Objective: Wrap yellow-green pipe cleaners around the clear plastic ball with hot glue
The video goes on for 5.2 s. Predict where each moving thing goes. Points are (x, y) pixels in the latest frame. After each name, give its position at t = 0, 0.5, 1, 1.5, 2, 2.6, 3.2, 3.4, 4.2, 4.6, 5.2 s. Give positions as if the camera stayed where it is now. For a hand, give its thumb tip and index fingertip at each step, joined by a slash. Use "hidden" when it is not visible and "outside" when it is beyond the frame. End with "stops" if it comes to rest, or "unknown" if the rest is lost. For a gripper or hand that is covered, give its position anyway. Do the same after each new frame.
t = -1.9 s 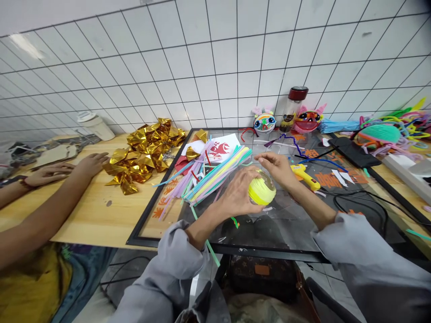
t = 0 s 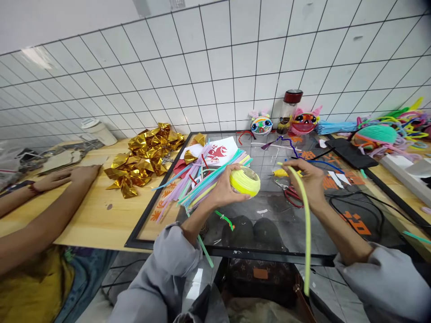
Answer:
clear plastic ball wrapped in yellow-green pipe cleaners: (245, 182) (245, 182) (247, 183) (250, 185) (251, 186) (251, 185) (252, 186) (251, 186) (252, 187) stops
yellow-green pipe cleaner: (307, 215) (270, 236) stops
yellow hot glue gun: (291, 174) (291, 174) (295, 174) (292, 171) (290, 165) (284, 167) (286, 167) stops
left hand: (249, 198)/(240, 170) (249, 198)/(240, 171) (251, 199)/(241, 171) (253, 203)/(247, 174) (253, 203)/(248, 177) (254, 203)/(250, 176) (253, 204)/(250, 177) (253, 204)/(250, 177) (253, 203)/(250, 178) (252, 206)/(250, 178) (250, 209)/(251, 180)
right hand: (284, 167)/(281, 168) (274, 175)/(260, 170) (296, 176)/(304, 175) (289, 174)/(295, 173) (286, 174)/(291, 168) (287, 174)/(291, 173) (288, 174)/(291, 173) stops

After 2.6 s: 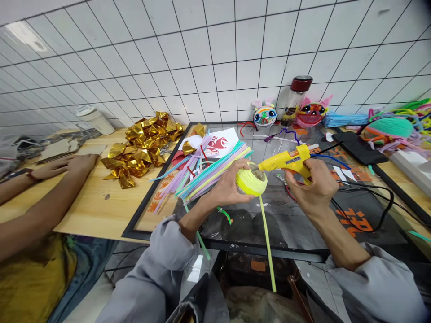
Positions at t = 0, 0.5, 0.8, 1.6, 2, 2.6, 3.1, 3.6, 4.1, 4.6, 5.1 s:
left hand: (254, 198)/(250, 170) (253, 198)/(250, 171) (253, 198)/(250, 171) (253, 198)/(251, 171) (251, 200)/(251, 172) (250, 203)/(251, 174) stops

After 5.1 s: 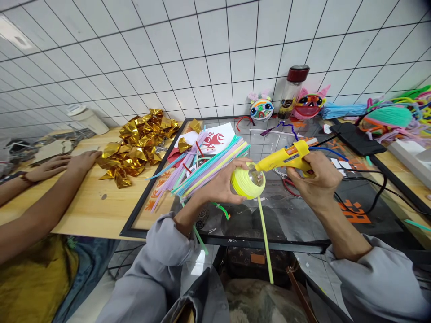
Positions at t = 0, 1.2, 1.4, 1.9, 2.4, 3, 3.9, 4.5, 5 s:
yellow hot glue gun: (288, 157) (289, 161) (287, 163) (290, 159) (290, 158) (291, 163) (292, 163) (293, 159) (297, 153)

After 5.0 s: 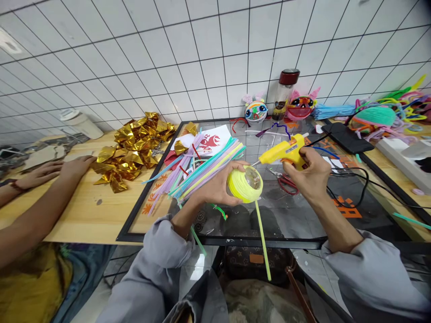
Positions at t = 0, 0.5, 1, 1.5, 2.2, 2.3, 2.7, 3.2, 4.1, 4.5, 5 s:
clear plastic ball wrapped in yellow-green pipe cleaners: (245, 183) (237, 176) (232, 172) (234, 173) (234, 173) (234, 172) (234, 174) (238, 177) stops
yellow-green pipe cleaner: (261, 231) (261, 231) (259, 233) (344, 105) hidden hidden (282, 149) (322, 189) (262, 189) (267, 190) (270, 194)
yellow hot glue gun: (287, 152) (295, 158) stops
left hand: (242, 203)/(244, 174) (235, 194)/(233, 165) (232, 189)/(230, 161) (234, 191)/(232, 162) (234, 190)/(233, 161) (234, 190)/(233, 161) (233, 191)/(232, 162) (236, 195)/(235, 164) stops
right hand: (286, 160)/(292, 158) (292, 162)/(299, 162) (256, 188)/(248, 188) (277, 166)/(270, 164) (331, 140)/(314, 154) (319, 142)/(307, 158) (271, 160)/(278, 167) (277, 183)/(277, 182) (257, 180)/(245, 177) (257, 182)/(248, 184) (255, 183)/(247, 188)

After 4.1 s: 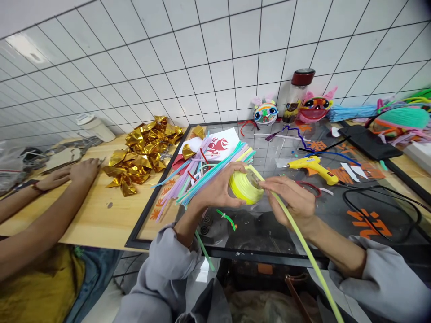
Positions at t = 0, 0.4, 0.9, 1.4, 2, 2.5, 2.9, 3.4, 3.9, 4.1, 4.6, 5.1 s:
yellow-green pipe cleaner: (290, 218) (292, 218) (293, 223) (290, 225) (293, 229) (299, 221) (300, 216) (314, 207) stops
right hand: (271, 191)/(258, 187) (270, 193)/(260, 195) (268, 193)/(260, 199) (264, 197)/(256, 199) (263, 196)/(254, 200) (258, 193)/(257, 196) (260, 195)/(261, 198) (264, 191)/(261, 199) (265, 190)/(259, 198) (265, 190)/(258, 199) (263, 191)/(260, 197) (262, 192)/(258, 200)

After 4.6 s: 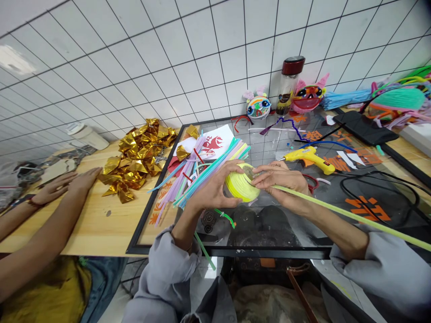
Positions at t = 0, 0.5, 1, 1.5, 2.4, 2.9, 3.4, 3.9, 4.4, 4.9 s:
yellow-green pipe cleaner: (310, 199) (310, 201) (310, 203) (307, 208) (308, 210) (306, 211) (307, 171) (270, 171) (267, 170) (265, 169)
left hand: (243, 203)/(245, 174) (244, 203)/(244, 175) (244, 203)/(245, 175) (241, 181)/(243, 175) (246, 179)/(243, 175) stops
right hand: (259, 186)/(256, 193) (258, 187)/(254, 196) (256, 188)/(256, 194) (257, 191)/(251, 199) (256, 190)/(252, 197) (254, 192)/(254, 196) (267, 189)/(270, 185) (266, 173)/(274, 177) (258, 181)/(267, 179) (255, 183)/(264, 179)

